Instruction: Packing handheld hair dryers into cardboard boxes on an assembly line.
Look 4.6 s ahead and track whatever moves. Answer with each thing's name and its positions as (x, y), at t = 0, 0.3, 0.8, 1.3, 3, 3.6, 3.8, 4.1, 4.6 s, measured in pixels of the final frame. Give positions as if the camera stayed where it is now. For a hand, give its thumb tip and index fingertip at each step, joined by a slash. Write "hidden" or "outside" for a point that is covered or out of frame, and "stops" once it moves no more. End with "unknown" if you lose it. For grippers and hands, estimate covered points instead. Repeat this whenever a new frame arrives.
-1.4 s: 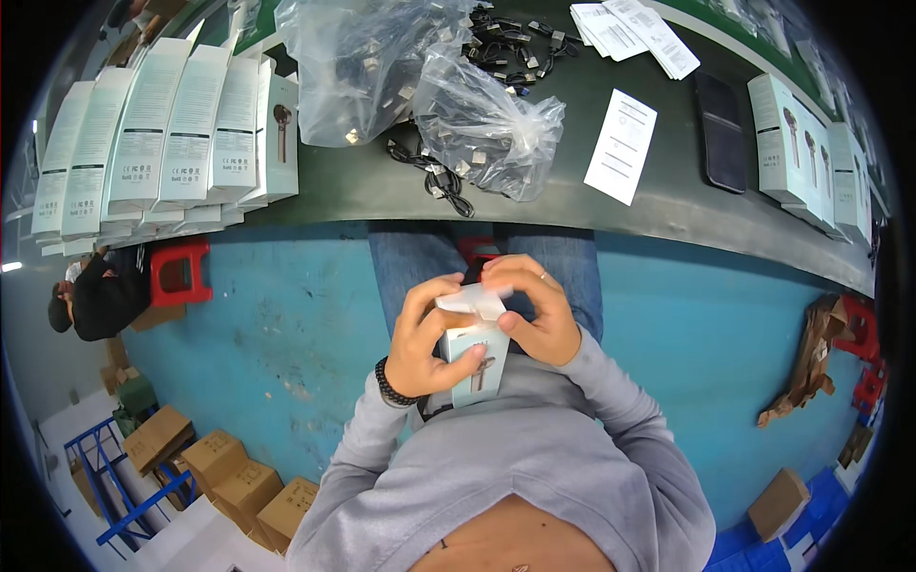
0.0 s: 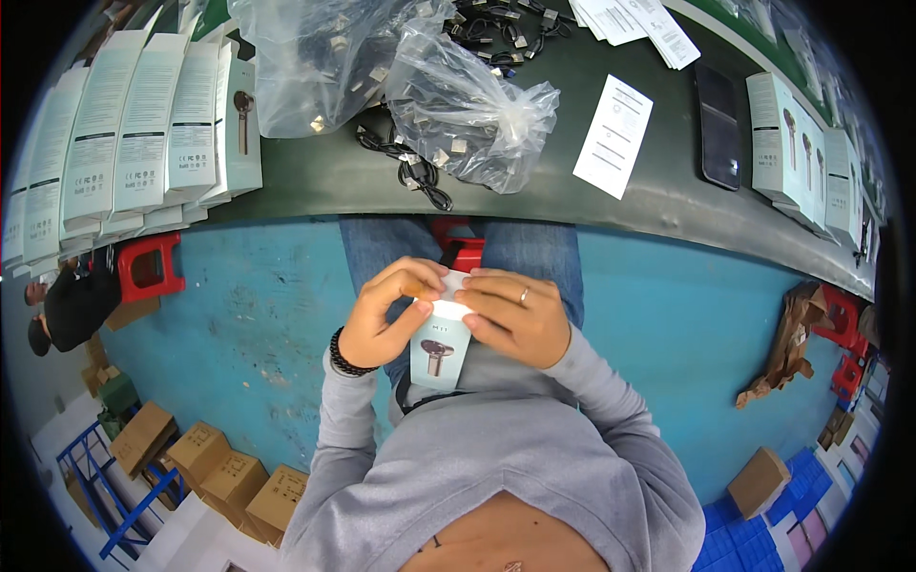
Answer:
pale blue hair dryer box: (441, 337) (437, 342) (439, 343) (445, 342) (455, 341) (757, 244) (843, 211) (832, 164) (832, 165)
pale blue hair dryer box: hidden hidden hidden hidden hidden hidden hidden (849, 191) (866, 217)
left hand: (430, 303)/(433, 302) (424, 312)/(424, 302) (423, 321)/(423, 313) (446, 308)/(440, 300) (444, 320)/(448, 314) (674, 343)/(755, 304) (802, 287)/(846, 245) (821, 226)/(841, 187) (815, 231)/(843, 226)
right hand: (471, 317)/(466, 298) (458, 317)/(455, 299) (461, 336)/(454, 313) (480, 325)/(470, 305) (474, 343)/(467, 311) (790, 246)/(805, 188) (859, 240)/(874, 235) (846, 219)/(836, 217) (847, 240)/(859, 232)

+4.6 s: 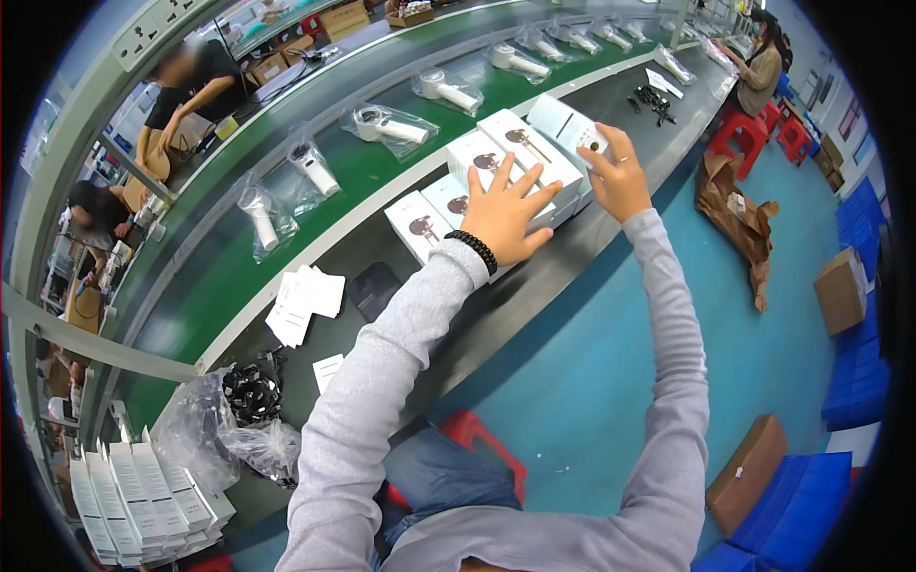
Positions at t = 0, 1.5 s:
left hand: (545, 233)/(557, 186) (564, 258)/(550, 192)

